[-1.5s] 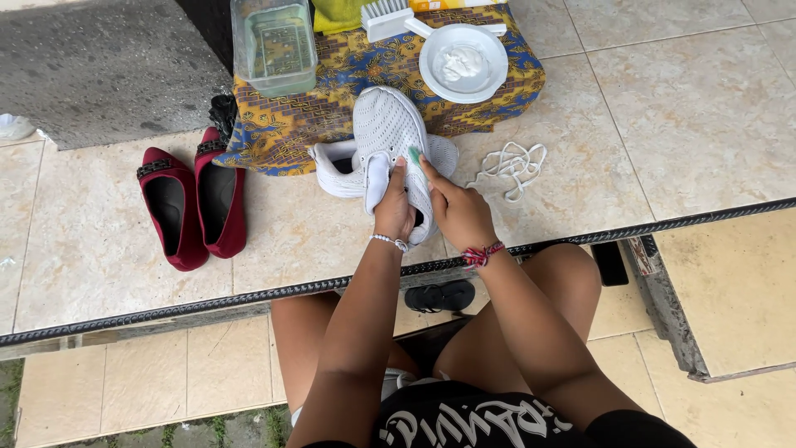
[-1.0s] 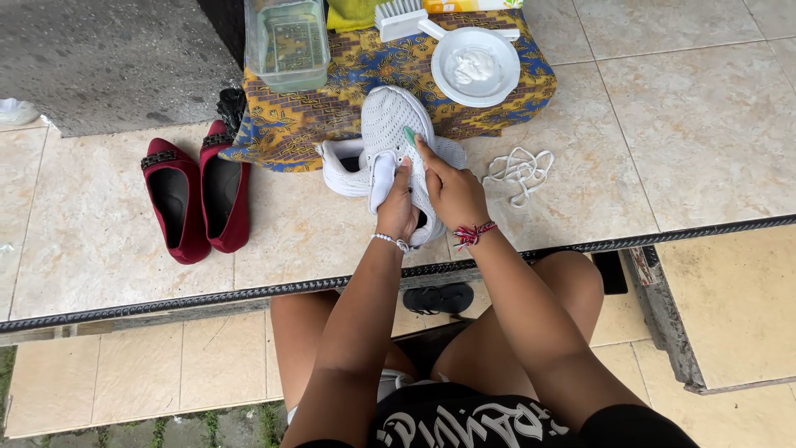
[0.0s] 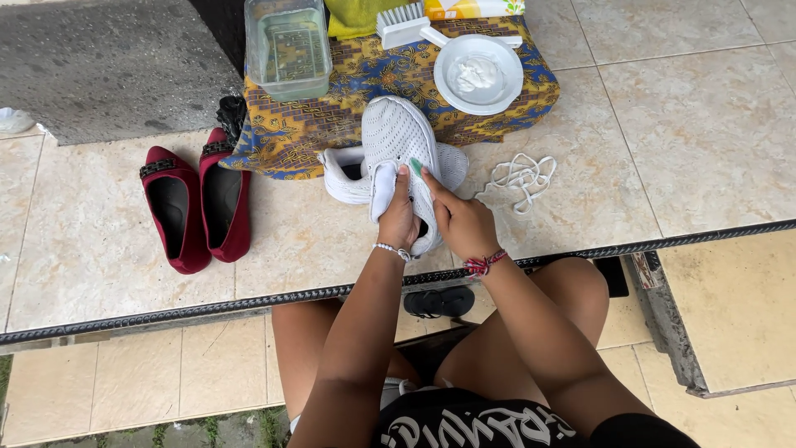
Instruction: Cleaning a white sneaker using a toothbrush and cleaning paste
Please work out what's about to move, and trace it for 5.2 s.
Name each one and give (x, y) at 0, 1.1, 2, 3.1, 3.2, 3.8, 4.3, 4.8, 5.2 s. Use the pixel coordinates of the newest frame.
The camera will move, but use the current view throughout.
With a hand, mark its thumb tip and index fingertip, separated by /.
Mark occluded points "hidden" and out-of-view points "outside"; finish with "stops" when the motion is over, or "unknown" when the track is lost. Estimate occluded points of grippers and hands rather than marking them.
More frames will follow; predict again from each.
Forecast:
white knit sneaker: (403, 164) (397, 170) (392, 167) (395, 170) (392, 170) (398, 172) (399, 175) stops
green toothbrush: (422, 173) (425, 203) (407, 140) (422, 190) (400, 151) (431, 215) (442, 229) (414, 139) (495, 139)
left hand: (400, 163)/(415, 161) (404, 163)/(406, 160) (404, 162)/(403, 155) (400, 170)/(400, 163) (402, 170)/(404, 163) (400, 167)/(399, 159) (401, 170)/(400, 162) (400, 169)/(400, 162) (394, 176)/(395, 170)
right hand: (437, 200)/(422, 171) (440, 231)/(426, 203) (422, 173)/(407, 141) (438, 217)/(422, 187) (419, 179)/(400, 148) (449, 244)/(433, 216) (455, 258)/(441, 228) (432, 163)/(419, 133) (502, 172)/(494, 127)

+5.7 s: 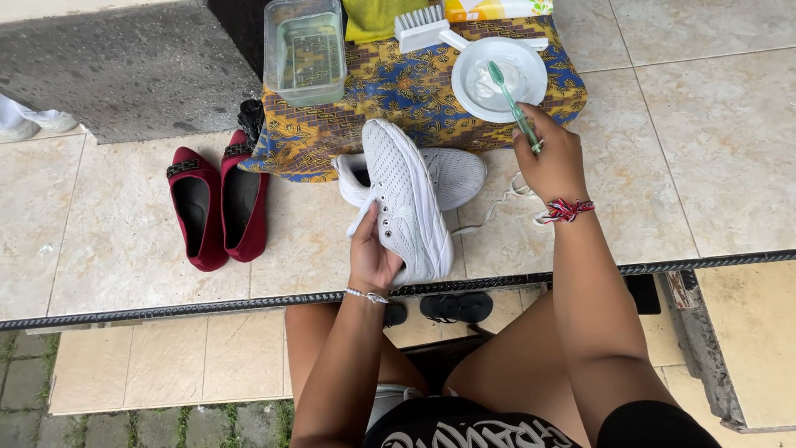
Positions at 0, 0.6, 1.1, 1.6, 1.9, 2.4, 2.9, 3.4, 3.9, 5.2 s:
white knit sneaker: (407, 198) (414, 184) (421, 181) (422, 181) (420, 178) (418, 179) (413, 183) (410, 185) (405, 190) (400, 193)
green toothbrush: (515, 108) (528, 85) (514, 93) (512, 93) (509, 93) (509, 92) (512, 100) (513, 85) (368, 76) (311, 63)
left hand: (374, 201)/(391, 190) (434, 195)/(410, 181) (446, 184)/(415, 177) (445, 181)/(414, 173) (443, 173)/(411, 170) (444, 174)/(413, 173) (437, 180)/(410, 177) (432, 183)/(405, 178) (426, 187)/(401, 175) (412, 193)/(396, 175)
right hand: (521, 133)/(520, 106) (530, 111)/(533, 86) (525, 114)/(517, 98) (521, 112)/(513, 97) (520, 111)/(510, 96) (521, 110)/(512, 94) (523, 120)/(518, 107) (533, 113)/(522, 97) (397, 100)/(383, 81) (336, 71)/(327, 70)

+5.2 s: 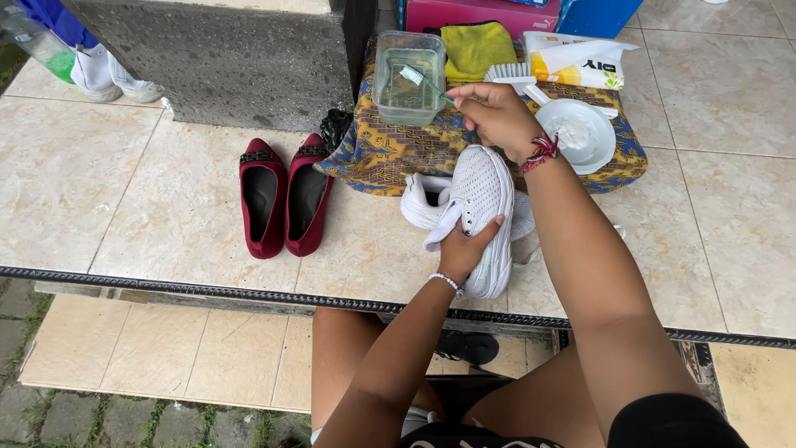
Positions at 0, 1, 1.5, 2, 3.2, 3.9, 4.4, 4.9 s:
green toothbrush: (435, 88) (510, 260) (521, 230) (507, 258) (501, 197) (497, 220) (492, 201) (509, 212)
left hand: (500, 217)/(475, 199) (483, 207)/(477, 208) (478, 207)/(474, 208) (475, 207)/(473, 207) (471, 208)/(471, 208) (471, 210)/(469, 208) (476, 209)/(474, 207) (483, 204)/(482, 207)
right hand: (457, 99)/(445, 96) (543, 261)/(523, 260) (552, 236)/(527, 232) (541, 260)/(515, 259) (537, 207)/(509, 197) (534, 226)/(504, 218) (519, 239)/(494, 205) (518, 256)/(507, 213)

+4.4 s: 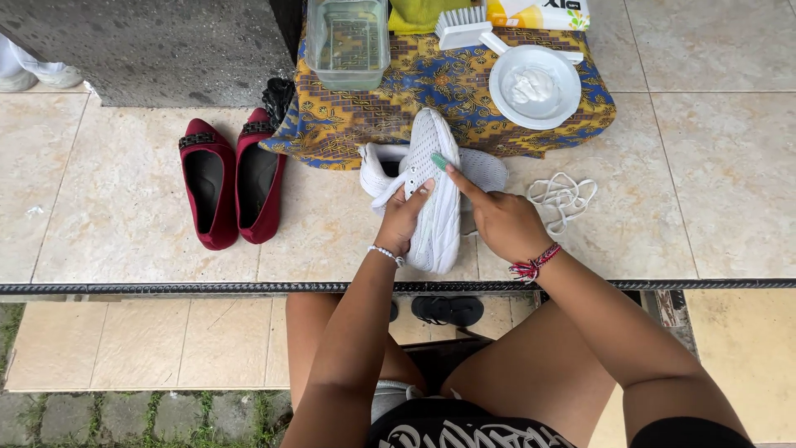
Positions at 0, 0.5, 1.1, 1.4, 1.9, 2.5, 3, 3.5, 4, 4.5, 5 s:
green toothbrush: (446, 168) (464, 178) (472, 179) (468, 149) (473, 151) (457, 138) (480, 242) (462, 173) (464, 155) (471, 180) (465, 232)
left hand: (433, 177)/(433, 175) (440, 172)/(440, 175) (439, 171)/(439, 171) (439, 174)/(439, 174) (436, 176)/(435, 175) (438, 174)/(436, 173) (439, 176)/(437, 177) (438, 175)/(437, 176) (438, 175)/(436, 176) (448, 183)/(436, 180) (450, 181)/(435, 182)
right hand: (478, 207)/(449, 173) (477, 225)/(463, 181) (483, 226)/(471, 181) (476, 200)/(468, 152) (482, 187)/(474, 146) (470, 183)/(455, 140) (490, 277)/(481, 243) (474, 220)/(463, 178) (474, 203)/(461, 158) (481, 223)/(471, 182) (480, 268)/(467, 235)

